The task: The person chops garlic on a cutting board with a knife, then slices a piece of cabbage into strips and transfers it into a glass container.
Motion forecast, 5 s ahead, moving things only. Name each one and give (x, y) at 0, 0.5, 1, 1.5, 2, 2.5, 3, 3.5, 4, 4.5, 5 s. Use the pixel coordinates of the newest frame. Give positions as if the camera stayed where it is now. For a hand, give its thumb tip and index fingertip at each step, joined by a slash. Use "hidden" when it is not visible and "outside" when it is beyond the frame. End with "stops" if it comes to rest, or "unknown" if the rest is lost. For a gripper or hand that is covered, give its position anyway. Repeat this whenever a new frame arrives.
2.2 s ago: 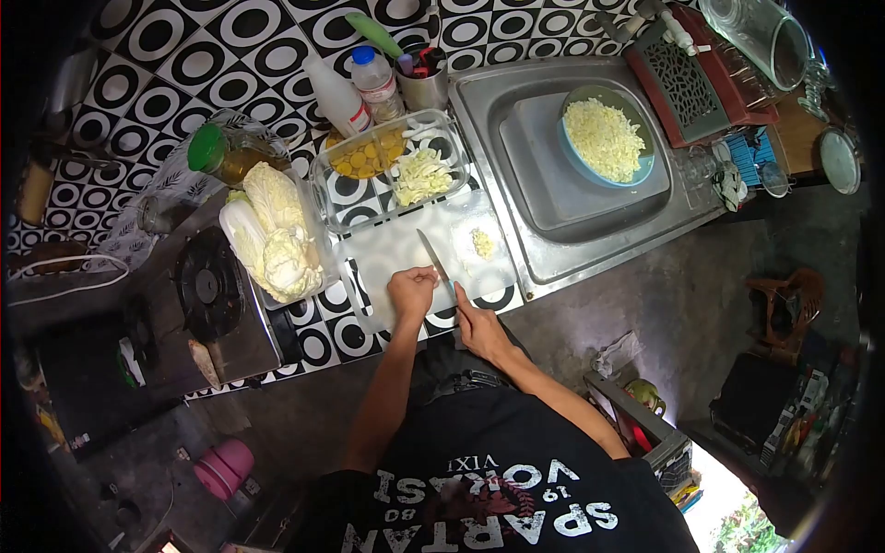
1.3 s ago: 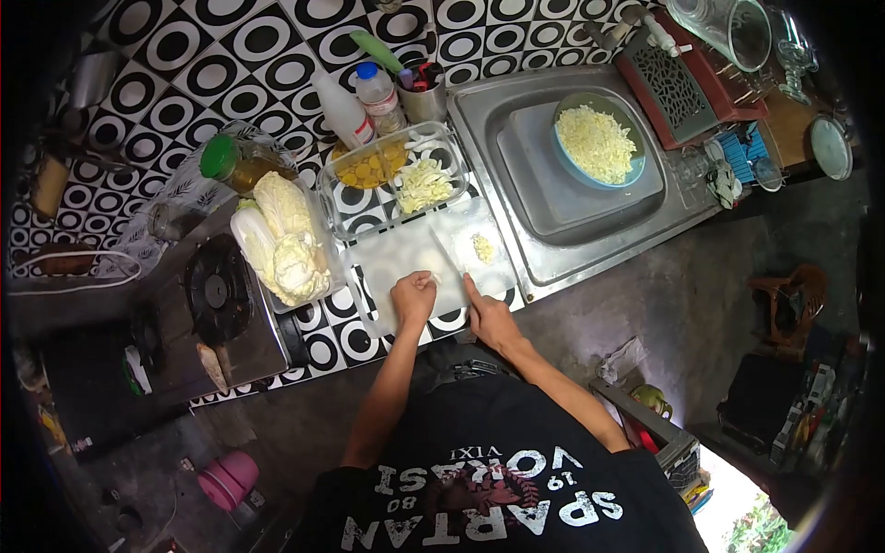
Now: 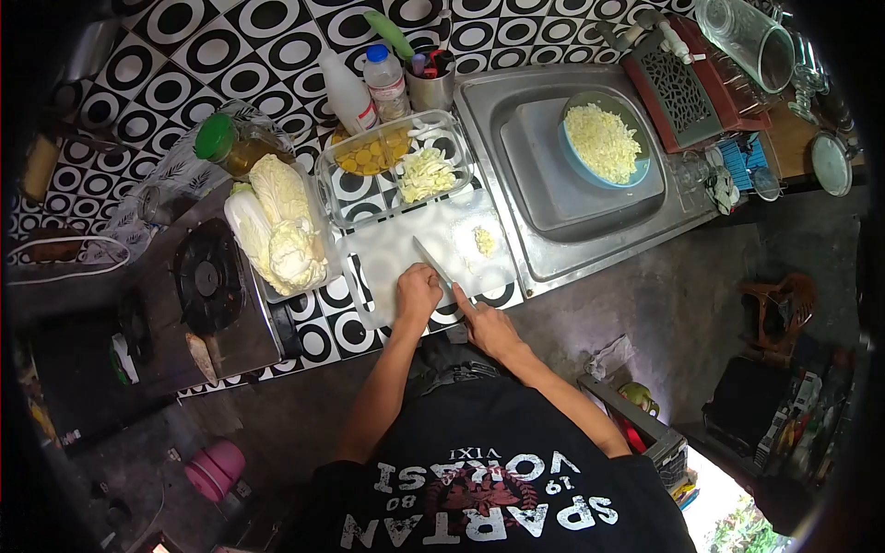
kitchen knife with light blue handle: (444, 275) (441, 272) (441, 271) (439, 271) (435, 271) (430, 272) (432, 273) (471, 256) (496, 267) (521, 264) (528, 256)
left hand: (432, 278)/(435, 275) (432, 280)/(436, 275) (429, 280)/(433, 274) (430, 279)/(433, 276) (428, 282)/(430, 278) (427, 280)/(428, 279) (430, 280)/(429, 278) (440, 279)/(437, 269) (447, 269)/(448, 262) (445, 255)/(444, 247) (472, 230)/(478, 219)
right hand: (470, 324)/(457, 284) (470, 318)/(454, 279) (469, 318)/(453, 280) (463, 314)/(450, 277) (461, 315)/(445, 277) (457, 314)/(441, 274) (454, 312)/(445, 273) (483, 296)/(484, 260) (505, 308)/(508, 276) (524, 303)/(530, 273) (540, 293)/(541, 263)

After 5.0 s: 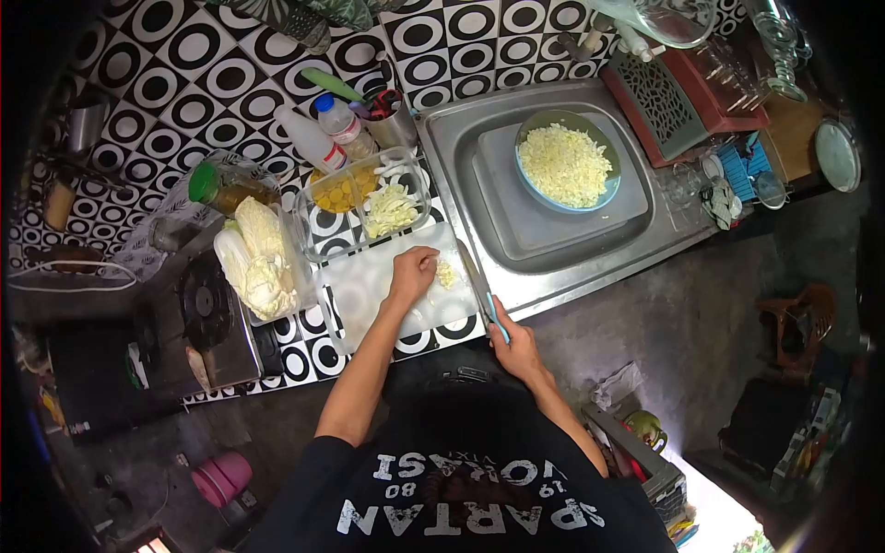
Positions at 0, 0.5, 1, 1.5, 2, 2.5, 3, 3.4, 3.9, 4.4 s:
kitchen knife with light blue handle: (481, 289) (448, 286) (435, 288) (434, 307) (441, 318) (448, 321) (442, 350) (435, 340) (446, 334) (457, 307)
small white cabbage piece: hidden hidden hidden hidden (393, 295) (411, 317) (393, 311) (386, 312) (399, 319) (411, 304)
left hand: (429, 263)/(436, 252) (419, 301)/(410, 282) (447, 306)/(449, 282) (438, 298)/(435, 296) (387, 299)/(384, 293) (410, 317)/(412, 311) (393, 321)/(391, 301) (386, 325)/(389, 303) (400, 330)/(400, 309) (415, 316)/(416, 310)
right hand: (494, 326)/(495, 296) (477, 322)/(472, 297) (470, 313)/(474, 294) (469, 324)/(469, 308) (474, 346)/(478, 330) (462, 360)/(470, 350) (454, 389)/(461, 381) (450, 380)/(455, 372) (471, 368)/(473, 361) (482, 339)/(482, 332)

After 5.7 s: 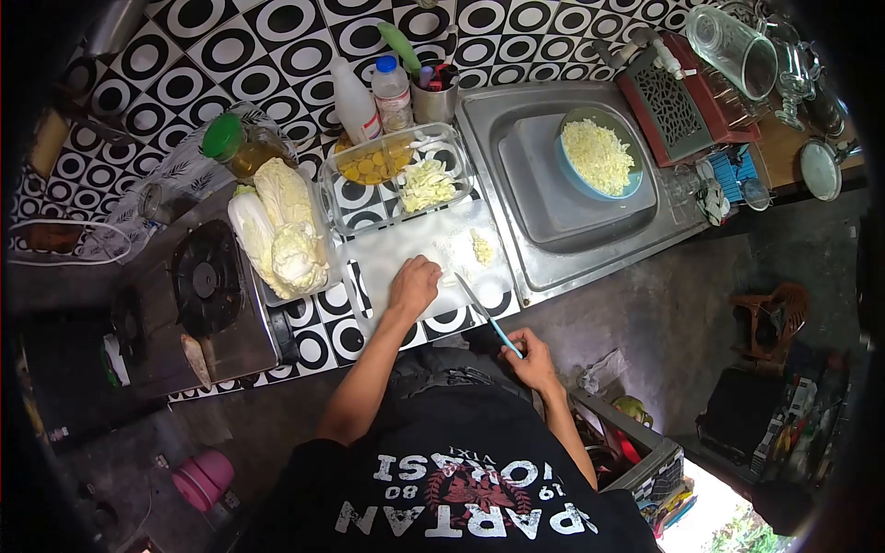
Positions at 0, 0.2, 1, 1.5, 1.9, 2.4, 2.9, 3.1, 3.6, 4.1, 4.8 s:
kitchen knife with light blue handle: (485, 314) (486, 314) (490, 310) (477, 310) (477, 305) (467, 302) (459, 283) (462, 289) (456, 286) (459, 287) (453, 280)
left hand: (436, 276)/(437, 273) (445, 280)/(445, 274) (453, 289)/(454, 271) (450, 285)/(443, 270) (449, 285)/(447, 275) (447, 282)/(447, 276) (444, 282)/(446, 278) (444, 281)/(447, 277) (446, 281)/(446, 278) (443, 281)/(444, 277) (440, 284)/(438, 280)
right hand: (507, 349)/(511, 340) (505, 348)/(509, 340) (508, 344)/(511, 337) (498, 342)/(502, 336) (496, 341)/(500, 334) (478, 346)/(485, 341) (477, 325)/(482, 314) (476, 335)/(484, 322) (472, 329)/(478, 317) (471, 337)/(480, 322) (466, 329)/(474, 315)

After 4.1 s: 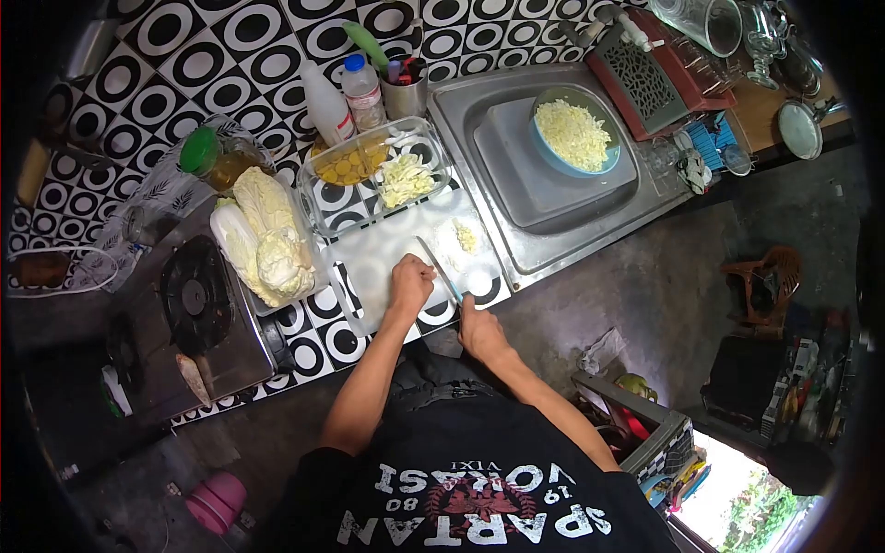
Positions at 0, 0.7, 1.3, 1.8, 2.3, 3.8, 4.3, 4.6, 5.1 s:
kitchen knife with light blue handle: (447, 278) (440, 271) (433, 266) (433, 270) (434, 274) (415, 287) (411, 291) (431, 277) (457, 244)
left hand: (430, 273)/(431, 269) (428, 277)/(425, 273) (399, 303)/(392, 289) (423, 299)/(417, 284) (388, 307)/(385, 295) (366, 332)/(364, 322) (358, 335)/(355, 325) (341, 346)/(338, 336) (410, 298)/(403, 287)
right hand: (464, 327)/(472, 310) (458, 319)/(465, 304) (453, 312)/(458, 299) (452, 312)/(457, 297) (451, 313)/(457, 298) (431, 332)/(438, 317) (426, 340)/(433, 325) (445, 326)/(452, 311) (484, 285)/(488, 278)

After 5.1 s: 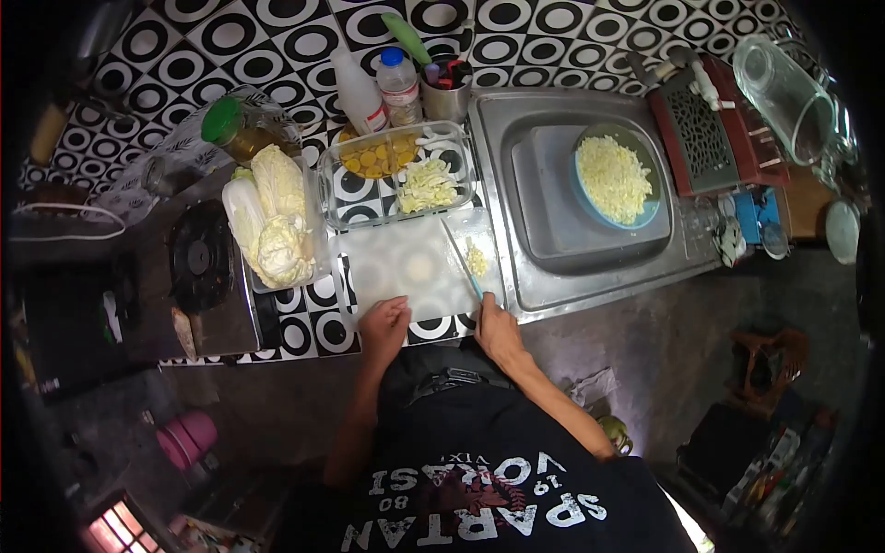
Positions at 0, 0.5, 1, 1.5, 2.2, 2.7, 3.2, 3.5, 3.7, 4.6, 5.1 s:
kitchen knife with light blue handle: (465, 265) (496, 266) (504, 270) (516, 275) (531, 285) (503, 299) (508, 276) (510, 261) (510, 269) (497, 271) (474, 288)
left hand: (405, 309)/(401, 296) (475, 313)/(492, 272) (469, 293)/(489, 251) (455, 290)/(456, 242) (457, 306)/(479, 265) (452, 282)/(458, 256) (441, 282)/(465, 267) (444, 216)/(434, 200) (428, 186)/(420, 179) (427, 261)/(421, 254) (415, 294)/(411, 283)
right hand: (482, 314)/(488, 308) (503, 295)/(499, 300) (514, 292)/(512, 298) (545, 296)/(544, 300) (555, 304)/(563, 298) (534, 311)/(532, 313) (537, 297)/(533, 297) (541, 286)/(537, 283) (539, 290)/(534, 284) (520, 296)/(521, 287) (503, 313)/(501, 306)

